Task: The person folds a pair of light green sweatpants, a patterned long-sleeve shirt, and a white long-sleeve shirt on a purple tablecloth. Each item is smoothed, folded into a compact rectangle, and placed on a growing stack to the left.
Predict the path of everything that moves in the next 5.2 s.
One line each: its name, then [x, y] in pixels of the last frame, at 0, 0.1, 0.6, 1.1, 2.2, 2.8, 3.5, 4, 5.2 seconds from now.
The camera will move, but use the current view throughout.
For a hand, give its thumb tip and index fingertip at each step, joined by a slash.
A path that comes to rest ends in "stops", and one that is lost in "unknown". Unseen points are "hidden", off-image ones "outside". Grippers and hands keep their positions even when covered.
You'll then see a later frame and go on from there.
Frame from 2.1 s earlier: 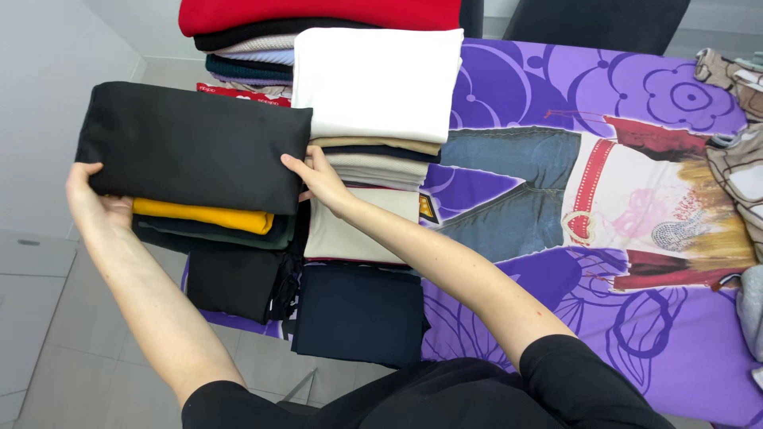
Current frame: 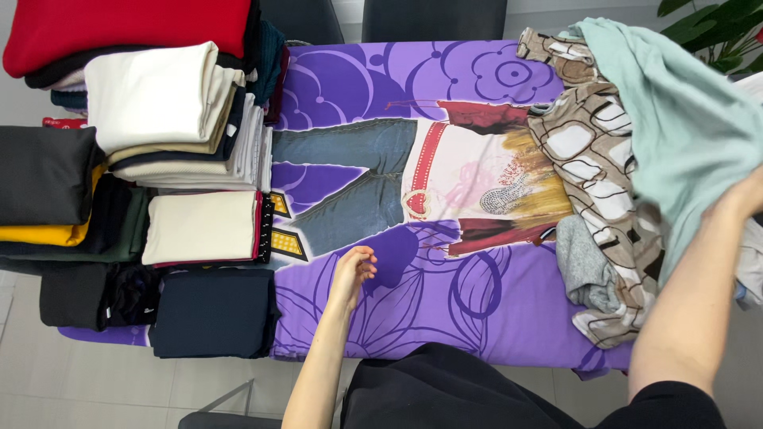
light green sweatpants: [682, 125] [694, 122] [529, 119] [470, 164] [411, 169] [425, 264] [432, 164] [430, 156] [419, 158]
left hand: [368, 259]/[373, 254] [368, 259]/[373, 254] [414, 240]/[399, 196] [408, 178]/[403, 190] [20, 89]/[32, 67] [329, 224]/[312, 225] [336, 237]/[320, 223] [351, 235]/[352, 232] [285, 210]/[298, 210]
right hand: outside/[759, 134] outside/[754, 91] [659, 62]/[626, 27] [469, 225]/[459, 148] outside/[751, 68] [529, 237]/[512, 219] [522, 224]/[529, 220] [515, 261]/[515, 244] [605, 191]/[583, 192]

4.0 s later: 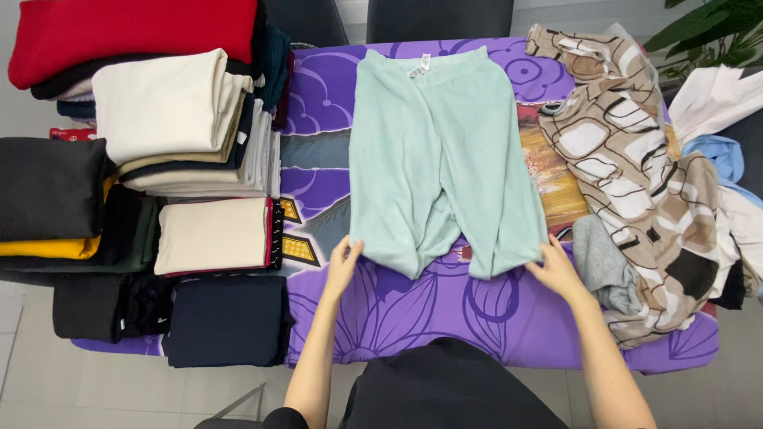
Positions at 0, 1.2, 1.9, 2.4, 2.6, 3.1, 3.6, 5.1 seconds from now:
light green sweatpants: [439, 161] [428, 164] [446, 23] [440, 139] [436, 140] [436, 143] [432, 154] [432, 166]
left hand: [361, 243]/[362, 241] [295, 222]/[308, 220] [234, 132]/[261, 108] [337, 298]/[336, 303] [337, 330]/[338, 321] [311, 360]/[325, 325] [250, 405]/[258, 362] [348, 258]/[358, 251]
right hand: [528, 266]/[528, 249] [622, 195]/[599, 196] [703, 152]/[678, 153] [560, 296]/[571, 292] [566, 315]/[569, 309] [618, 347]/[612, 310] [734, 397]/[730, 369] [528, 253]/[520, 243]

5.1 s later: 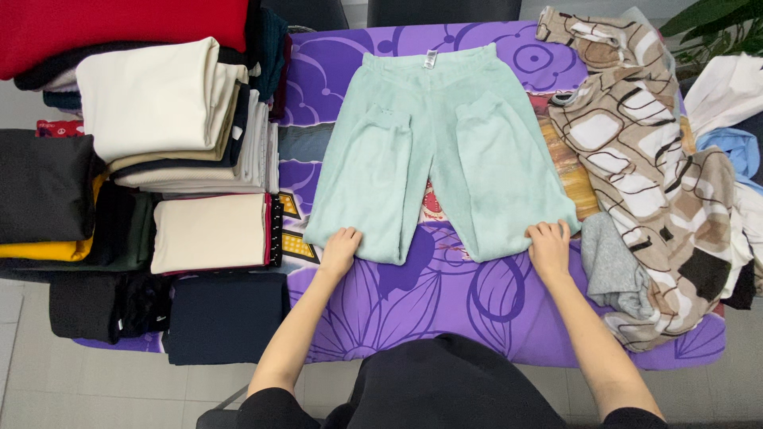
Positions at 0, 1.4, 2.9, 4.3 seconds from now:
light green sweatpants: [436, 153] [439, 176] stops
left hand: [350, 248]/[360, 241] [327, 266]/[308, 262] [382, 258]/[373, 233] [486, 190]/[473, 195]
right hand: [534, 243]/[527, 232] [413, 277]/[428, 290] [395, 265]/[383, 242] [522, 173]/[537, 176]

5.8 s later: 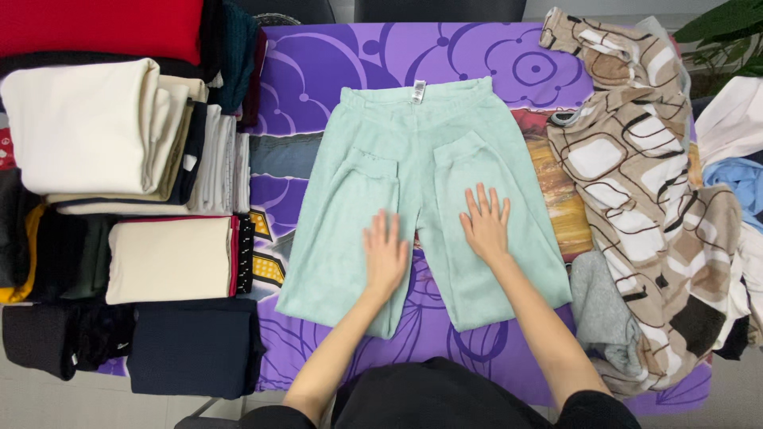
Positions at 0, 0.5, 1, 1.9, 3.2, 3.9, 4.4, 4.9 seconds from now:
light green sweatpants: [420, 200] [420, 200] [420, 200] [416, 206] [417, 206] [360, 211] [364, 205] [360, 203]
left hand: [409, 244]/[400, 218] [338, 283]/[316, 261] [380, 275]/[376, 254] [559, 286]/[565, 281] [536, 302]/[555, 305] [296, 324]/[314, 307] [304, 288]/[294, 289] [291, 291]/[281, 286]
right hand: [461, 215]/[467, 190] [516, 275]/[539, 256] [522, 247]/[548, 224] [480, 157]/[511, 138] [479, 150]/[490, 136] [329, 151]/[362, 127] [422, 262]/[424, 264] [388, 316]/[392, 318]

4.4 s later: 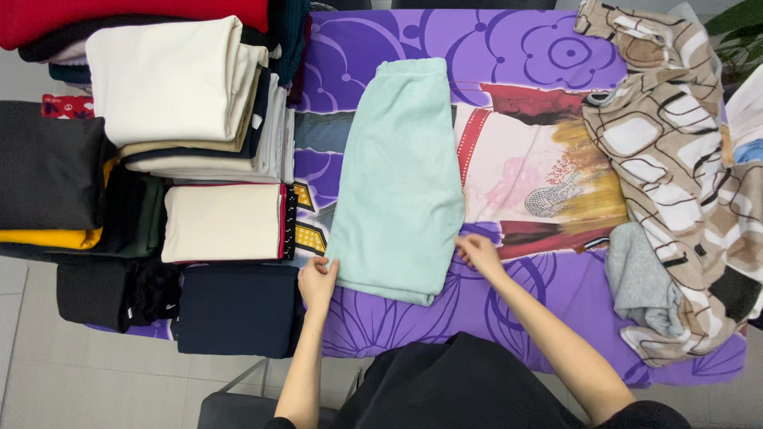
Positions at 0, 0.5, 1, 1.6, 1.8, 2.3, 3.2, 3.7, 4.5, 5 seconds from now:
light green sweatpants: [398, 185] [395, 181] [393, 180] [428, 209] [427, 209] [425, 209] [425, 209] [425, 209] [423, 210] [433, 201]
left hand: [339, 263]/[328, 265] [326, 266]/[316, 261] [348, 256]/[329, 255] [399, 289]/[386, 290] [400, 308]/[382, 299] [433, 287]/[422, 258] [409, 201]/[392, 179] [428, 181]/[420, 155] [390, 170]/[367, 172] [396, 134]/[384, 139]
right hand: [456, 239]/[456, 243] [421, 291]/[424, 295] [409, 273]/[424, 272] [478, 294]/[483, 284] [476, 303]/[487, 291] [451, 244]/[456, 219] [456, 203]/[469, 180] [421, 173]/[428, 149] [428, 164]/[453, 161] [461, 135]/[465, 132]

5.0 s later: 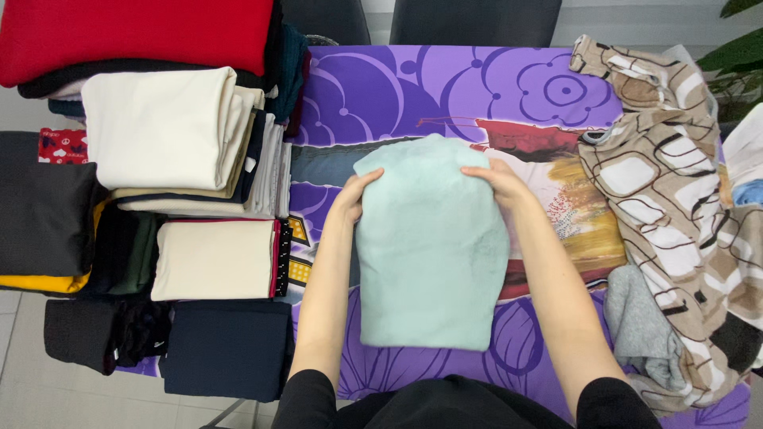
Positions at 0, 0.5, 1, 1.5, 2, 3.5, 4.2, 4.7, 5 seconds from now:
light green sweatpants: [429, 238] [532, 85] [457, 219] [457, 221] [458, 221] [454, 220] [452, 238] [444, 241] [441, 235]
left hand: [393, 169]/[382, 172] [426, 94]/[428, 84] [412, 265]/[403, 266] [415, 264]/[405, 268] [492, 287]/[487, 253] [399, 280]/[426, 261] [402, 292]/[421, 265] [406, 245]/[394, 238] [406, 222]/[394, 230]
right hand: [458, 172]/[462, 167] [612, 99]/[611, 86] [491, 276]/[498, 268] [486, 268]/[494, 278] [520, 233]/[536, 239] [511, 264]/[480, 244] [501, 283]/[482, 261] [489, 263]/[487, 266] [488, 227]/[491, 230]

